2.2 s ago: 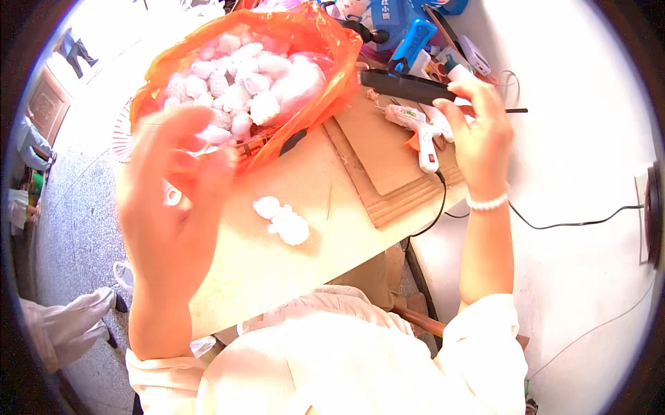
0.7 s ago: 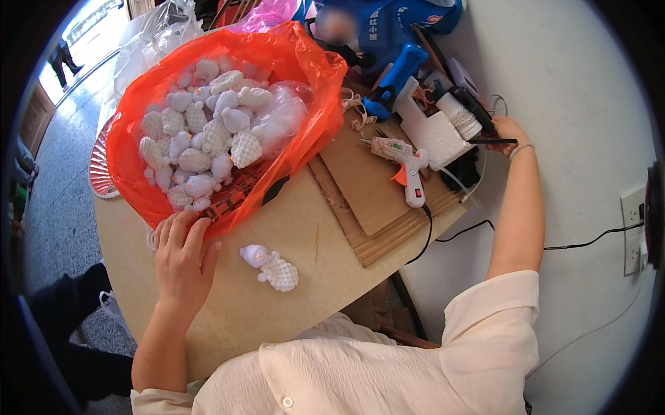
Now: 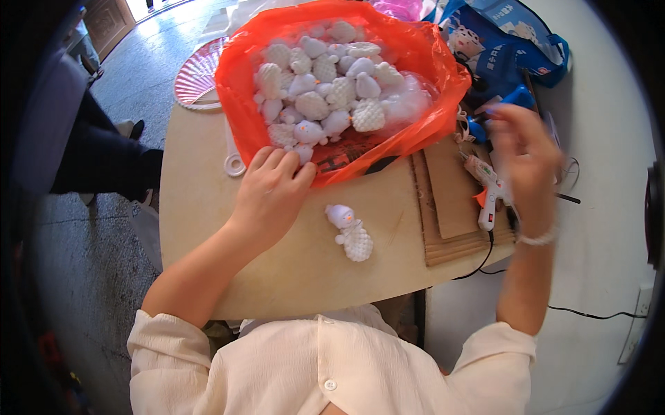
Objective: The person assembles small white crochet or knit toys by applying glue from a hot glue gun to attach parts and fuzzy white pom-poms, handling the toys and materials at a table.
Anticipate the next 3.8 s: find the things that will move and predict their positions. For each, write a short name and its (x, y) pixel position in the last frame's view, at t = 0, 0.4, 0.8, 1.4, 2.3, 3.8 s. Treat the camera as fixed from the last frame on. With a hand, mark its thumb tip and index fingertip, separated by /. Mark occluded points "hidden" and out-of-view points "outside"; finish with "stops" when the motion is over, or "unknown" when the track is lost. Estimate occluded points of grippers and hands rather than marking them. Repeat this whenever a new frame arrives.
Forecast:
white knit snowman toy: (351, 233) (351, 233) (351, 233) (351, 233) (351, 233) (187, 203)
clear plastic bag of white fuzzy pieces: (405, 101) (405, 101) (395, 132) (439, 180) (405, 213) (374, 113)
left hand: (300, 190)/(307, 169) (251, 231)/(250, 218) (334, 176)/(356, 150) (308, 258)/(320, 230) (365, 285)/(379, 267) (180, 251)/(183, 244)
right hand: (506, 131)/(506, 110) (324, 165)/(321, 109) (395, 163)/(397, 133) (414, 247)/(427, 232) (418, 313)/(447, 275) (368, 142)/(359, 132)

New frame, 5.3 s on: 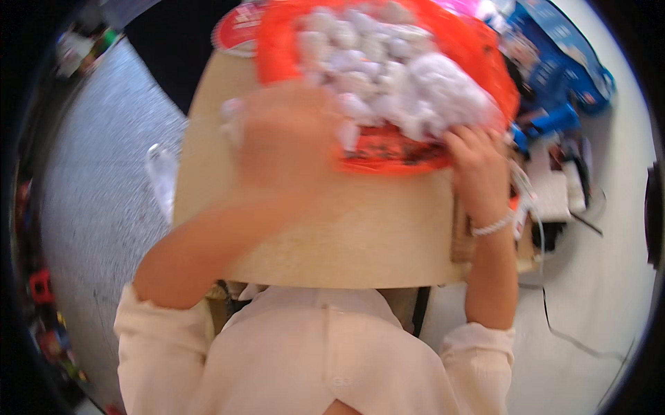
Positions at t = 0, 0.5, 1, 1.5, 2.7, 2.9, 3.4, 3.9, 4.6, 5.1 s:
white knit snowman toy: (235, 118) (290, 85) (422, 204) (414, 196) (384, 200) (393, 200) (393, 198) (344, 184) (337, 161) (348, 160)
white hot glue gun: (519, 192) (519, 192) (519, 192) (519, 192) (519, 192) (519, 185) (541, 208) (471, 254) (446, 244) (430, 248)
left hand: (337, 122)/(333, 109) (291, 101)/(286, 64) (409, 215)/(427, 181) (400, 207)/(422, 181) (374, 213)/(380, 192) (384, 216)/(385, 193) (389, 213)/(387, 193) (343, 195)/(339, 179) (343, 179)/(333, 159) (346, 174)/(343, 157)
right hand: (461, 154)/(452, 137) (490, 139)/(490, 134) (474, 207)/(476, 201) (535, 170)/(535, 172) (464, 205)/(472, 195) (518, 204)/(523, 213) (525, 229)/(525, 213) (428, 283)/(427, 253) (403, 253)/(405, 222) (396, 247)/(399, 219)

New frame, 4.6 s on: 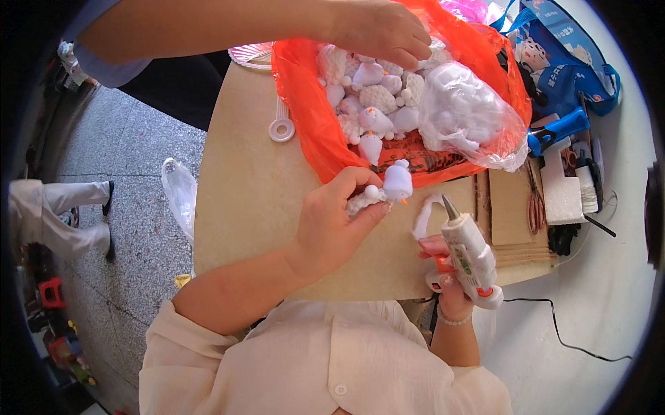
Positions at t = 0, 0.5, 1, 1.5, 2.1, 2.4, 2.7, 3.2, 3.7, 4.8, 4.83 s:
white knit snowman toy: (380, 192) (385, 188) (380, 194) (383, 197) (389, 196) (392, 194) (394, 193) (395, 195) (395, 194) (390, 196) (390, 196)
white hot glue gun: (470, 257) (452, 253) (431, 250) (436, 251) (446, 249) (452, 247) stops
left hand: (383, 208)/(374, 188) (382, 199)/(379, 183) (373, 202)/(375, 190) (378, 206)/(379, 192) (386, 207)/(384, 191) (391, 206)/(388, 190) (396, 205)/(390, 190) (396, 204)/(394, 187) (392, 200)/(393, 184) (384, 194)/(393, 185) (384, 194)/(392, 185)
right hand: (439, 274)/(439, 244) (432, 269)/(433, 241) (409, 269)/(416, 244) (415, 269)/(420, 246) (426, 266)/(428, 254) (433, 264)/(434, 252) (440, 262)/(439, 247) (439, 263)/(439, 249) (439, 264)/(440, 247) (430, 262)/(434, 251) (432, 260)/(439, 251)

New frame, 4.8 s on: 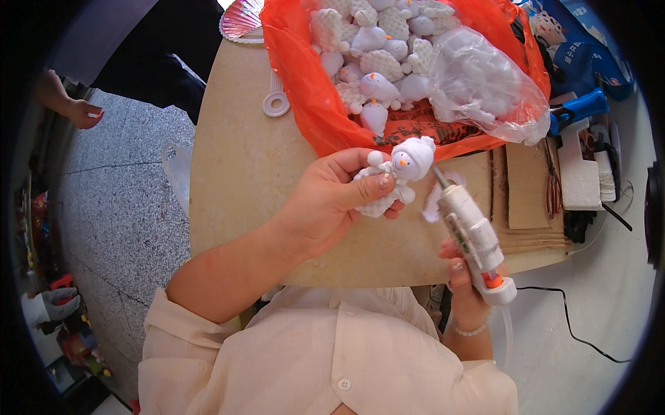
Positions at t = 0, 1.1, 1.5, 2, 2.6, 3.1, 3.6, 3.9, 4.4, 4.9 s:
white knit snowman toy: (392, 176) (386, 197) (391, 195) (399, 184) (415, 180) (406, 177) (374, 177) (351, 175) (355, 146) (371, 163)
white fuzzy strip: (434, 193) (434, 193) (434, 193) (434, 193) (434, 193) (434, 193) (434, 193) (434, 193) (434, 193) (414, 193)
white hot glue gun: (473, 240) (463, 255) (465, 254) (490, 263) (498, 270) (539, 197) (527, 177) stops
left hand: (384, 174)/(396, 162) (372, 206)/(377, 200) (375, 206)/(383, 200) (385, 199)/(377, 179) (410, 194)/(400, 169) (402, 193)/(393, 168) (371, 192)/(365, 167) (346, 193)/(341, 169) (347, 159)/(341, 144) (365, 179)/(357, 158)
right hand: (447, 259)/(455, 246) (439, 285)/(456, 264) (439, 283)/(458, 263) (468, 293)/(477, 269) (463, 298)/(491, 268) (541, 221)/(557, 205) (458, 197)/(445, 175) (408, 70)/(384, 60) (479, 46)/(471, 41) (433, 192)/(436, 181)

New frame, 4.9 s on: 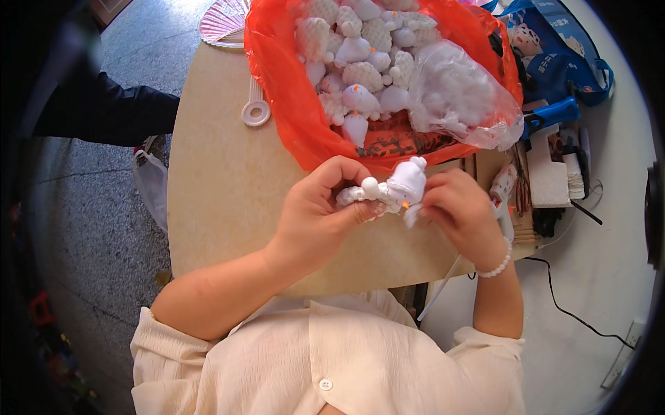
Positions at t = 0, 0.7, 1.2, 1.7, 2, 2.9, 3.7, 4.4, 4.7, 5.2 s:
white knit snowman toy: (384, 191) (426, 234) (421, 230) (415, 227) (417, 225) (422, 227) (405, 223) (435, 209) (402, 251) (357, 233)
white fuzzy strip: (415, 213) (461, 222) (461, 222) (461, 222) (461, 222) (444, 201) (435, 195) (471, 196) (425, 238) (340, 247)
white hot glue gun: (503, 192) (506, 206) (520, 267) (463, 274) (464, 275) (494, 185) stops
left hand: (379, 206)/(370, 185) (404, 238)/(419, 233) (403, 242)/(416, 233) (395, 245)/(410, 233) (399, 242)/(412, 230) (405, 233)/(417, 225) (387, 229)/(395, 221) (355, 184)/(363, 181) (328, 170)/(341, 176) (322, 173)/(332, 185)
right hand: (431, 211)/(435, 202) (508, 230)/(513, 211) (503, 279)/(497, 255) (443, 302)/(451, 278) (441, 303)/(452, 277) (464, 205)/(463, 189) (438, 199)/(433, 197) (473, 201)/(467, 198) (436, 228)/(441, 221) (371, 227)/(387, 229)

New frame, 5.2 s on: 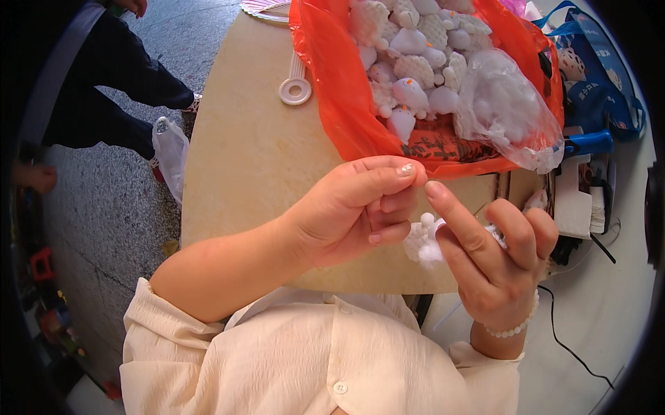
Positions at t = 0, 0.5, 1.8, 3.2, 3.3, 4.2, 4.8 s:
white knit snowman toy: (428, 238) (436, 232) (450, 218) (450, 222) (450, 223) (447, 226) (457, 236)
white fuzzy strip: (431, 255) (442, 252) (506, 214) (478, 210) (468, 212) (458, 210) (477, 232)
left hand: (406, 162)/(418, 179) (415, 170)/(426, 187) (448, 224)/(446, 189) (422, 229)/(439, 217) (415, 227)/(439, 216) (420, 230)/(441, 217) (442, 239)/(463, 219)
right hand: (445, 233)/(461, 238) (455, 232)/(471, 236) (502, 213)/(500, 204) (481, 216)/(487, 208) (479, 219)/(483, 210) (472, 237)/(471, 213) (494, 211)/(489, 213)

